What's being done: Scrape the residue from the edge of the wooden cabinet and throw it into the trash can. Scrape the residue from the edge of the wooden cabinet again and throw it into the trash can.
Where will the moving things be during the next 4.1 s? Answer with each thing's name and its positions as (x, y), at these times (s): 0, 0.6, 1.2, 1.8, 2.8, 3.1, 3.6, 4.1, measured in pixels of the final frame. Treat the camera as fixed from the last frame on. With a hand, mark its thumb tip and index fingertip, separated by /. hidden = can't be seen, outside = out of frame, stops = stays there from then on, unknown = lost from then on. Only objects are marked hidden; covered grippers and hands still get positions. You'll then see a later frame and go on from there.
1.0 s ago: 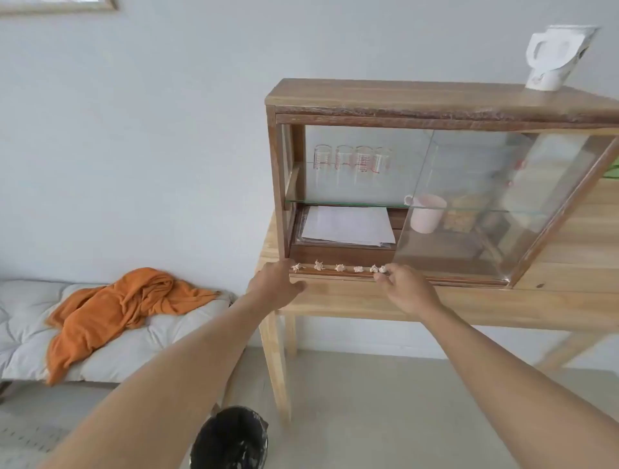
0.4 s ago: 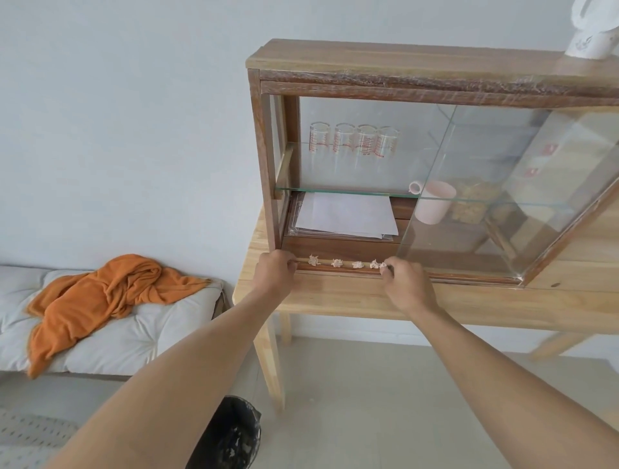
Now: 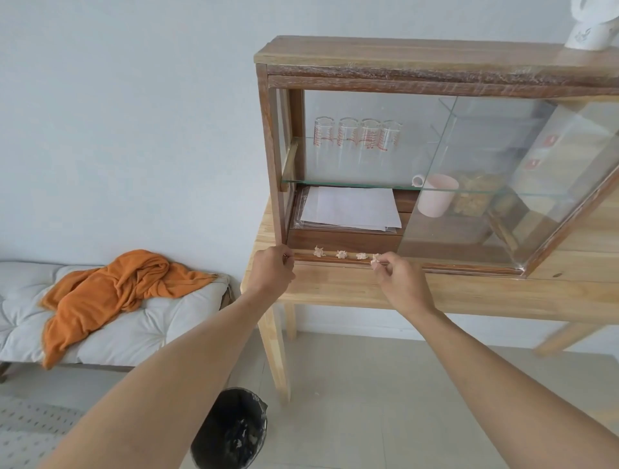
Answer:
small pale residue scrap: (267, 293) (212, 358) hidden hidden hidden hidden hidden hidden
small pale residue scrap: (334, 290) (247, 344) (214, 417) hidden hidden hidden hidden hidden
left hand: (282, 261)/(290, 265) (200, 361)/(207, 362) (183, 423)/(191, 406) (208, 335)/(204, 318) (315, 251)/(321, 251) (308, 251)/(317, 255) (316, 248)/(325, 250) (337, 251)/(338, 253)
right hand: (377, 263)/(375, 264) (250, 345)/(252, 346) (222, 398)/(227, 388) (253, 328)/(260, 320) (382, 256)/(379, 255) (373, 253)/(370, 256) (362, 252)/(366, 262) (366, 250)/(373, 256)

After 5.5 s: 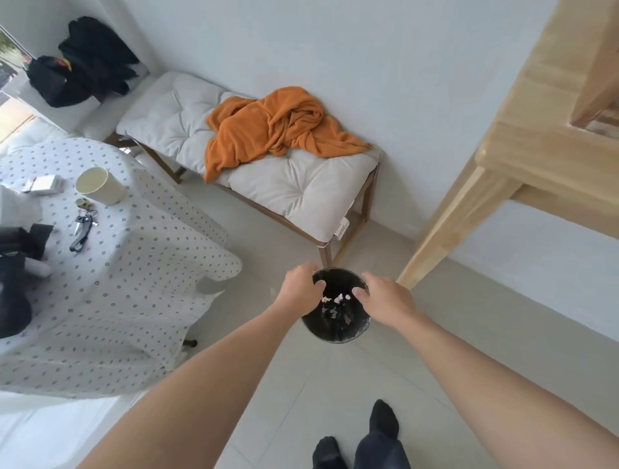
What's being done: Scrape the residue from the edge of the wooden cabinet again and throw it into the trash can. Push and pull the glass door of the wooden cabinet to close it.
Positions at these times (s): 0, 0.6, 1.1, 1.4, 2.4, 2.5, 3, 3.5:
left hand: (320, 282)/(318, 272) (428, 163)/(422, 133) outside outside outside outside outside outside
right hand: (357, 286)/(365, 289) (610, 203)/(577, 214) unknown

